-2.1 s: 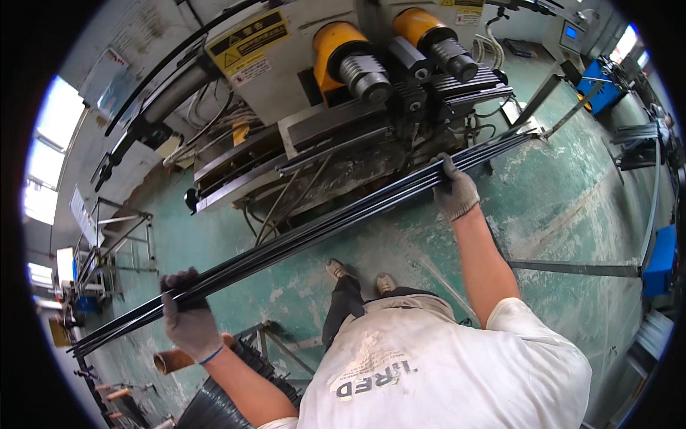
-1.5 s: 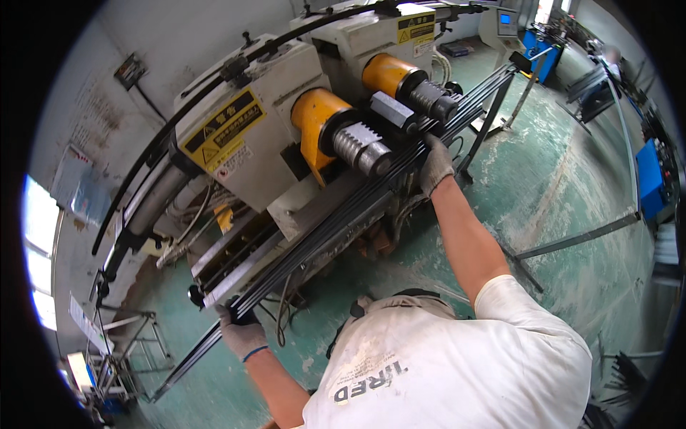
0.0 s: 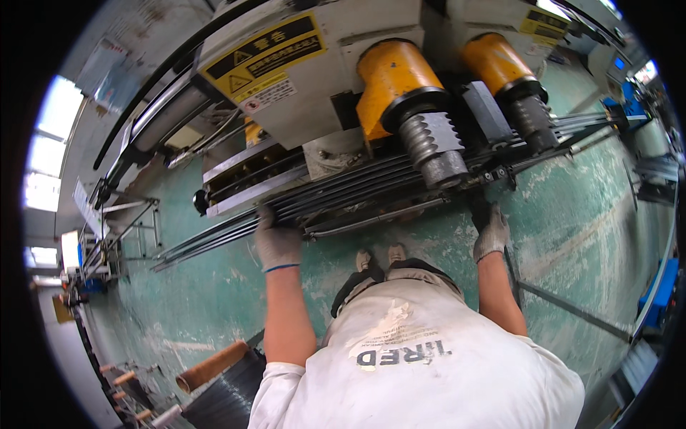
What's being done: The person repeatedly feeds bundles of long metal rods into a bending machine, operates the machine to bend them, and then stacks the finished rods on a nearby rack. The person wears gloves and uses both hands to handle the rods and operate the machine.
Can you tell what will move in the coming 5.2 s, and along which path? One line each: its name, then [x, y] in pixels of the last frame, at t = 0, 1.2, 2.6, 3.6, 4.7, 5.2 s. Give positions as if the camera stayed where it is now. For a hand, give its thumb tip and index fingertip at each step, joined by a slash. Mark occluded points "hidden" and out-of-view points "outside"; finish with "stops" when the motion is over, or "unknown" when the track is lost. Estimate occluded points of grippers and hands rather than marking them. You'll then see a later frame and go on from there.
bundle of long black metal rods: [381, 178] [305, 202] [390, 194] [394, 166] [440, 155] [456, 164]
left hand: [258, 208]/[267, 197] [150, 260]/[156, 249] [184, 284]/[194, 269] [262, 240]/[274, 229] [129, 147]/[144, 128] outside
right hand: [496, 201]/[488, 199] [439, 248]/[437, 253] [428, 232]/[428, 240] [491, 183]/[489, 175] [497, 122]/[493, 115] [495, 122]/[491, 115]

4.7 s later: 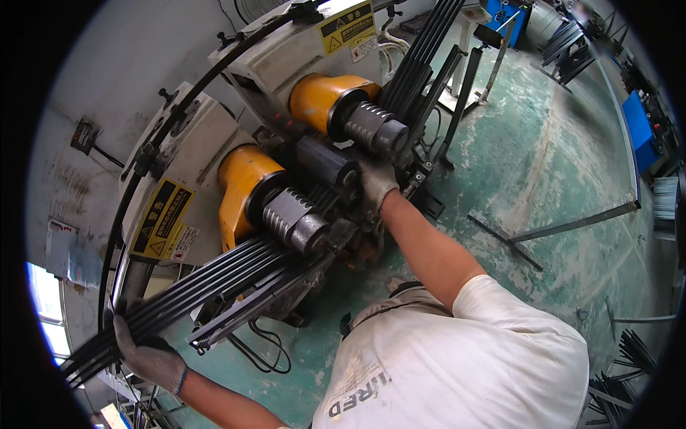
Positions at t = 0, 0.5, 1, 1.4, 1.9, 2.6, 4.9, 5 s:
bundle of long black metal rods: [332, 206] [349, 205] [352, 201] [349, 202] [349, 202] [351, 203] outside outside
left hand: [116, 319]/[120, 303] [117, 168]/[118, 163] [152, 113]/[146, 116] [153, 115]/[145, 116] [156, 129]/[154, 115] [127, 155]/[133, 137] unknown
right hand: [352, 150]/[351, 144] [352, 151]/[349, 145] [353, 153]/[349, 149] [353, 153]/[350, 147] [352, 148]/[349, 146] [358, 157]/[354, 154] outside outside

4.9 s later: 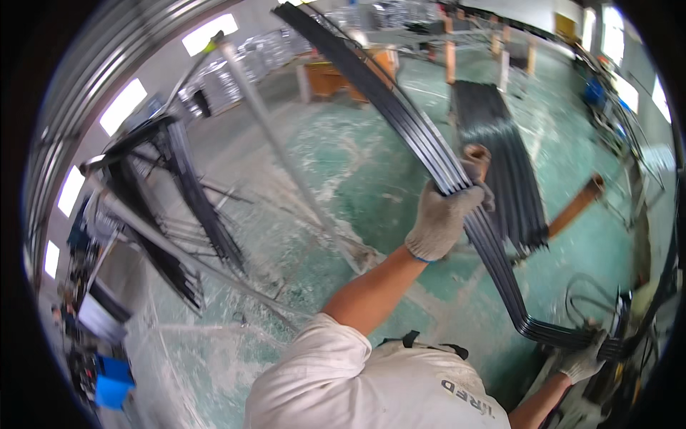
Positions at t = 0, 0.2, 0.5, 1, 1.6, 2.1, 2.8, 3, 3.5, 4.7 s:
bundle of long black metal rods: [552, 335] [537, 261] [367, 107] [183, 226] hidden hidden hidden hidden hidden hidden
bundle of long black metal rods: hidden hidden hidden hidden hidden [472, 164] [475, 161] [474, 164] [478, 162] [556, 358]
left hand: [478, 192]/[478, 174] [352, 165]/[349, 154] [222, 177]/[223, 175] [207, 253]/[212, 246] [411, 163]/[415, 172] [447, 182]/[447, 190] [441, 199]/[439, 206] [439, 195]/[437, 201] [456, 210]/[454, 215] [606, 230]/[608, 235]
right hand: [602, 330]/[605, 330] [593, 229]/[594, 228] outside [339, 248]/[330, 242] [474, 222]/[490, 225] [478, 226]/[484, 229] [477, 224]/[479, 228] [477, 224]/[480, 229] [488, 229]/[493, 240] outside

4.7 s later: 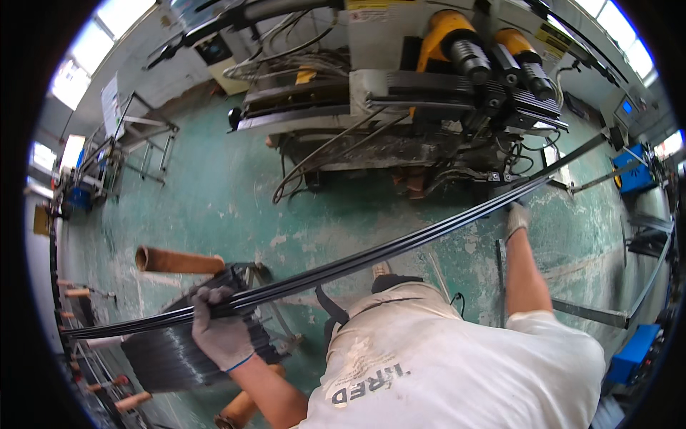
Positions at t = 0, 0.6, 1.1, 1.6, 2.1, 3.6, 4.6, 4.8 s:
bundle of long black metal rods: [359, 261] [408, 129] [442, 103] [458, 101] [455, 98] [422, 112] [365, 104] [359, 102]
left hand: [193, 300]/[195, 288] [193, 132]/[203, 119] [235, 97]/[251, 90] [245, 99]/[258, 103] [251, 98]/[260, 100] [279, 93]/[285, 87] [194, 121]/[197, 118] [198, 122]/[193, 121]
right hand: [509, 203]/[506, 196] [510, 145]/[506, 139] [514, 120]/[514, 113] [517, 94]/[514, 96] [519, 88]/[512, 91] [516, 134]/[509, 135] [444, 191]/[443, 195] [441, 188]/[441, 192]

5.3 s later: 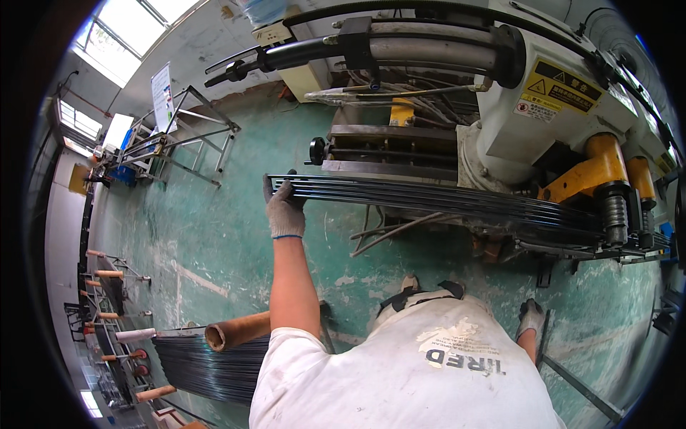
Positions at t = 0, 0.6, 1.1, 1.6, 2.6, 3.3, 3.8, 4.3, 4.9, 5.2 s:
bundle of long black metal rods: [493, 207] [489, 211] [520, 234] [520, 246] [568, 210] [583, 217] [575, 226] stops
left hand: [285, 183]/[269, 174] [271, 194]/[276, 177] [270, 218]/[286, 205] [431, 239]/[433, 235] [410, 190]/[428, 176] [563, 48]/[547, 41] [657, 121]/[661, 114] unknown
right hand: [531, 299]/[529, 299] [528, 292]/[525, 297] [526, 280]/[522, 285] [545, 284]/[549, 281] [626, 225]/[619, 221] [626, 214]/[622, 210] stops

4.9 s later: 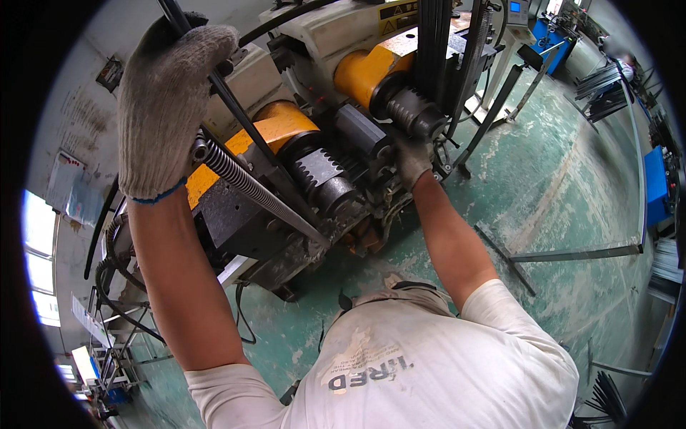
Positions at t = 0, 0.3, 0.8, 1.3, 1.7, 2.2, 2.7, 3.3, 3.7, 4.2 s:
bundle of long black metal rods: [370, 184] [368, 186] [366, 182] [368, 179] [364, 179] [360, 182] [408, 196] [352, 420] outside hidden
left hand: [211, 53]/[221, 38] [206, 58]/[219, 41] [182, 83]/[196, 64] [177, 106]/[197, 79] [170, 112]/[183, 85] [147, 135]/[160, 107] [209, 173]/[189, 143] unknown
right hand: [387, 129]/[386, 125] [386, 129]/[385, 125] [385, 131]/[381, 130] [389, 143]/[385, 137] [385, 144]/[381, 137] [384, 150]/[378, 145] [432, 164]/[417, 161] [301, 405]/[297, 392] outside unknown

